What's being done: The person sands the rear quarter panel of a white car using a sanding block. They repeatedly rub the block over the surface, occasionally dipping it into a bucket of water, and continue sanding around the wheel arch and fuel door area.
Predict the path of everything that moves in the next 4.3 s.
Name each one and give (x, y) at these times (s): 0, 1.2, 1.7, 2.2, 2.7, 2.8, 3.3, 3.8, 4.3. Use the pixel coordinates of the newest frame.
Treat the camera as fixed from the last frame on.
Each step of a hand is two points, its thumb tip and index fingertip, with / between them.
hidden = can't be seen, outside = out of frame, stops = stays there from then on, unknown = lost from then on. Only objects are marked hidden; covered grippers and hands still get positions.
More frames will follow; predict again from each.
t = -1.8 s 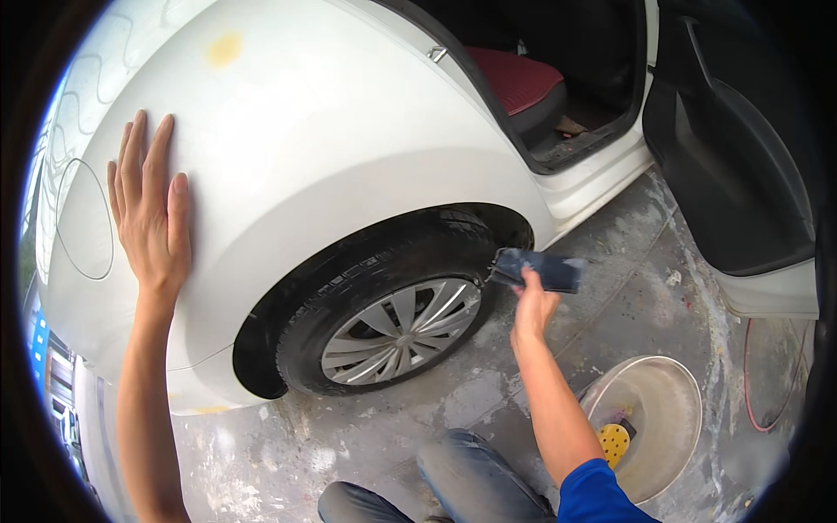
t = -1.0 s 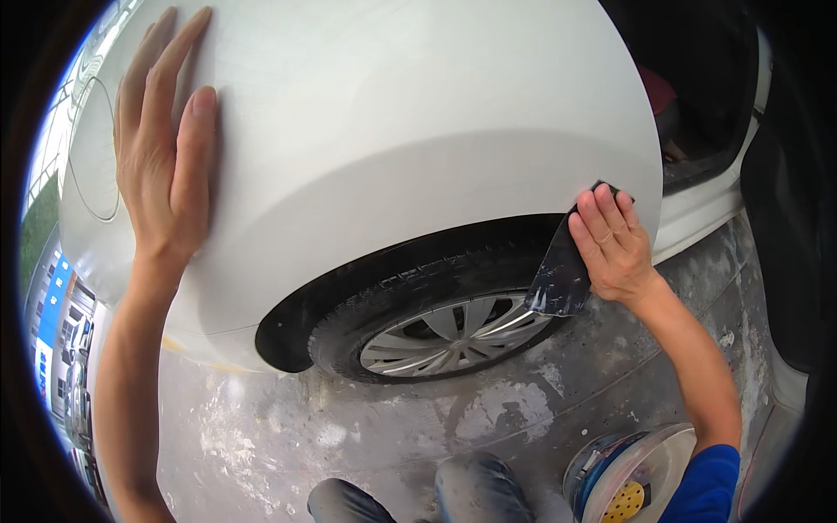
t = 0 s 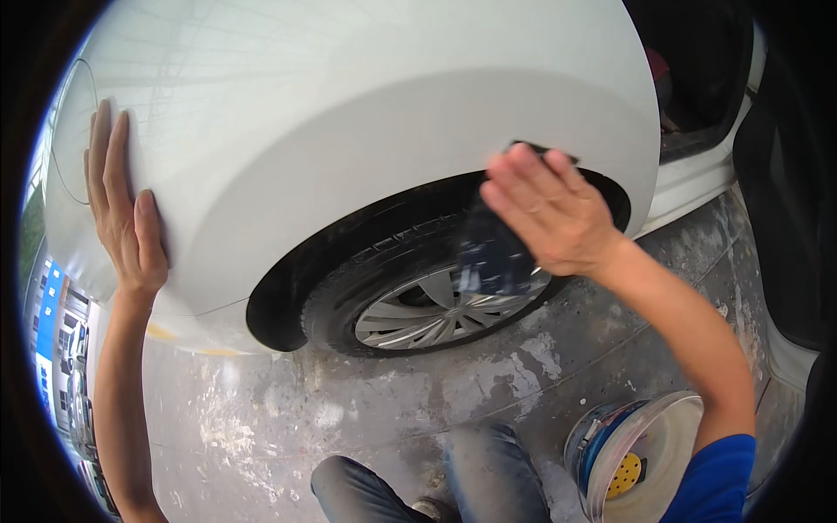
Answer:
black sandpaper sheet: (510, 225) (334, 236) (547, 169) (570, 149) (495, 46) (509, 62) (489, 38) (513, 49) outside
left hand: (146, 193)/(126, 115) (157, 197)/(150, 126) (155, 206)/(143, 142) (159, 205)/(145, 142) (152, 208)/(137, 147) unknown
right hand: (519, 213)/(481, 175) (369, 214)/(279, 202) (554, 180)/(563, 94) (590, 155)/(595, 62) (536, 79)/outside (551, 93)/outside (494, 73)/outside (533, 92)/outside outside

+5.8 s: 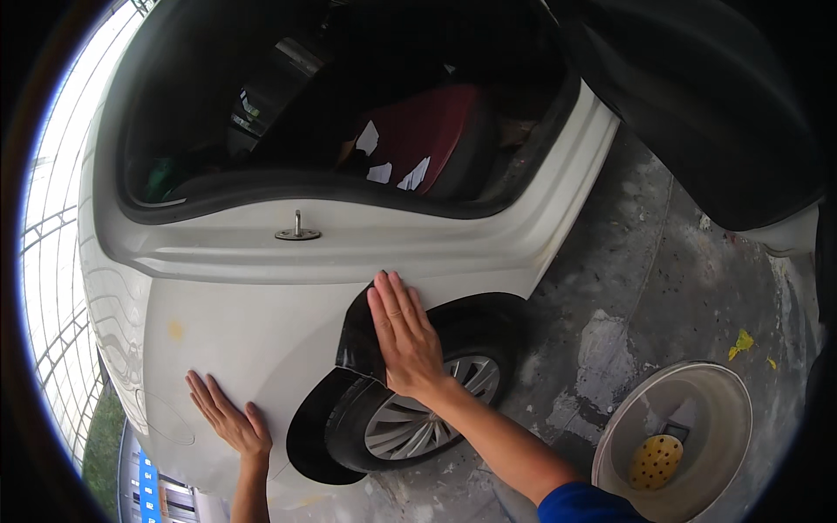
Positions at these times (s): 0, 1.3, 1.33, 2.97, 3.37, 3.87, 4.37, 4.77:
black sandpaper sheet: (366, 332) (533, 280) (533, 279) hidden hidden hidden outside (584, 492)
left hand: (244, 402)/(203, 375) (241, 399)/(201, 371) (241, 399)/(201, 372) (277, 370)/(230, 350) (289, 412)/(254, 384) (275, 459)/(248, 443) (275, 460)/(244, 446) (264, 459)/(238, 444)
right hand: (387, 338)/(375, 285) (526, 287)/(539, 258) (524, 287)/(538, 259) (671, 392)/(665, 403) (644, 444)/(659, 433) (650, 449)/(672, 430) outside/(567, 521) (562, 501)/(579, 492)

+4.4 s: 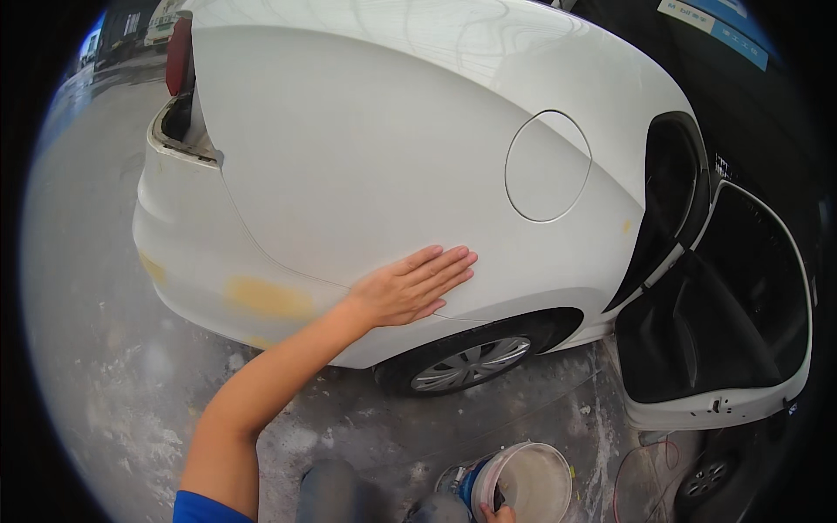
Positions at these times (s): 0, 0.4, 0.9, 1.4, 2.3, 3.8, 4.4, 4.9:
black sandpaper sheet: (498, 499) (487, 487) (500, 486) (514, 484) (531, 225) (550, 201) (525, 196) (476, 166)
left hand: (443, 301)/(472, 265) (430, 286)/(463, 253) (409, 219)/(436, 166) (408, 212)/(439, 162) (403, 214)/(433, 165) (408, 217)/(431, 169) (410, 219)/(435, 170) (410, 221)/(424, 173)
right hand: (480, 508)/(490, 498) (472, 487)/(470, 490) (441, 463)/(432, 465) (521, 473)/(512, 472) (550, 229)/(541, 187) (566, 214)/(572, 166) (542, 204)/(540, 153) (494, 184)/(497, 123)

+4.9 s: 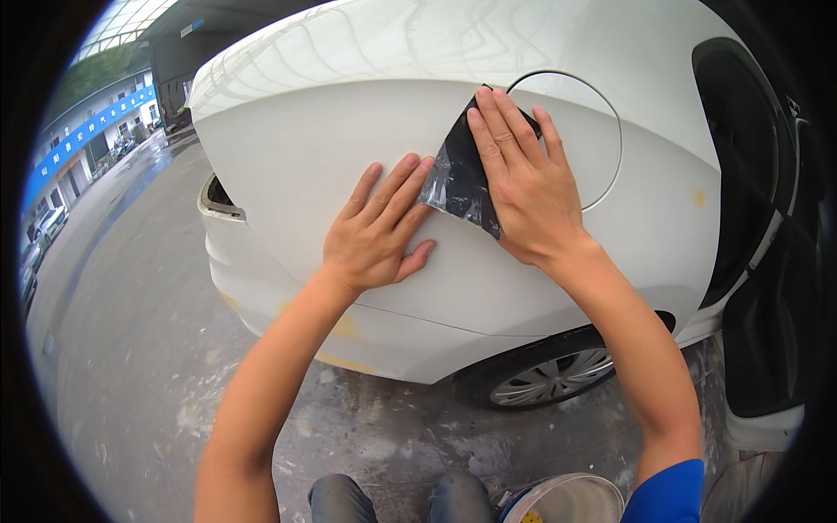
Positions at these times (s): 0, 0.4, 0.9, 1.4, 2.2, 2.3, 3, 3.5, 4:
black sandpaper sheet: (473, 165) (479, 162) (394, 162) (270, 163) (255, 163) (233, 168) (475, 157) (687, 239) (603, 271)
left hand: (423, 236)/(426, 185) (424, 238)/(428, 189) (429, 254)/(415, 208) (429, 303)/(428, 256) (434, 306)/(435, 263) (423, 306)/(419, 268) (405, 301)/(399, 258) (398, 299)/(387, 256) (381, 302)/(371, 258)
right hand: (507, 178)/(478, 110) (511, 171)/(486, 110) (429, 166)/(390, 109) (291, 167)/(251, 130) (274, 179)/(242, 128) (252, 186)/(222, 145) (500, 191)/(491, 116) (655, 234)/(696, 219) (601, 279)/(620, 237)

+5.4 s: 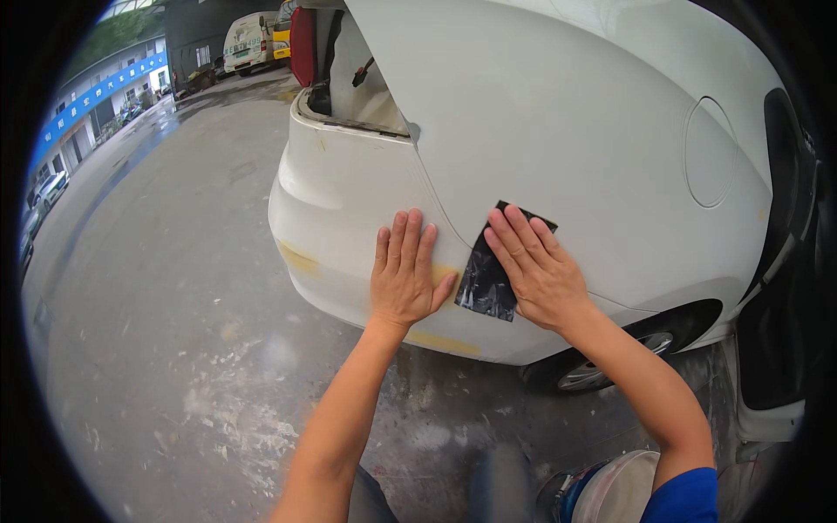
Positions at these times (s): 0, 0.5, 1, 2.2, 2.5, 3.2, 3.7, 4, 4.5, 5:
black sandpaper sheet: (500, 264) (493, 273) (465, 253) (616, 307) (735, 296) (728, 317) (726, 318) (711, 288) (614, 397) (580, 505)
left hand: (452, 271)/(428, 221) (449, 267)/(420, 218) (419, 273)/(397, 224) (558, 230)/(585, 176) (556, 230)/(585, 176) (546, 224)/(574, 170) (547, 229)/(573, 173) (553, 237)/(575, 180) (566, 229)/(588, 183) (499, 312)/(517, 276)
right hand: (521, 270)/(491, 226) (507, 267)/(474, 231) (479, 251)/(454, 210) (605, 306)/(651, 292) (724, 279)/(737, 290) (733, 305)/(722, 320) (734, 303)/(719, 319) (706, 276)/(717, 293) (611, 410)/(613, 383) (578, 499)/(572, 497)

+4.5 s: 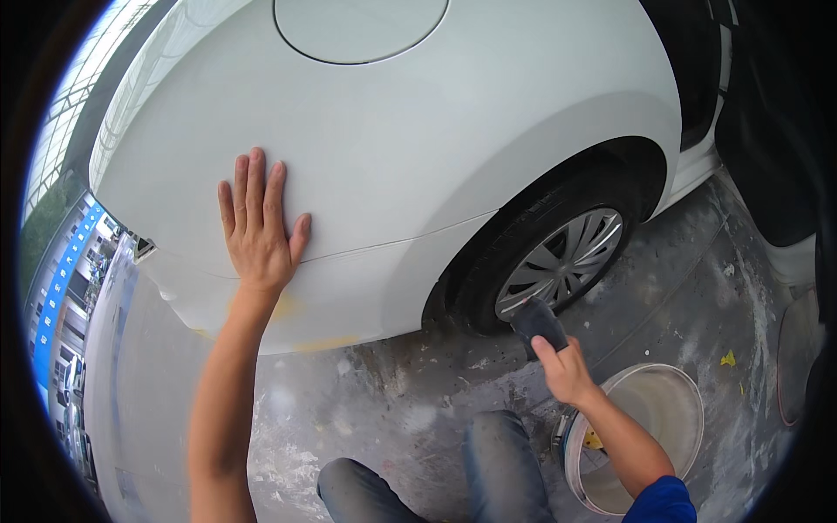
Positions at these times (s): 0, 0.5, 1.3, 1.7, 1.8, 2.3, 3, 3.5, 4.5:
black sandpaper sheet: (539, 327) (619, 430) (672, 374) (485, 201) (440, 289) (391, 351) (375, 359) (327, 367) (280, 277)
left hand: (302, 207)/(278, 159) (350, 295)/(331, 259) (361, 293)/(346, 263) (421, 367)/(414, 349) (416, 374)/(406, 356) (400, 366)/(386, 345) (361, 359)/(368, 353) (326, 359)/(338, 354) (341, 356)/(348, 346)
right hand: (537, 345)/(533, 309) (614, 425)/(608, 423) (679, 358)/(663, 358) (489, 179)/(467, 180) (431, 270)/(434, 262) (376, 346)/(386, 335) (362, 366)/(363, 354) (302, 344)/(307, 334) (264, 249)/(253, 255)

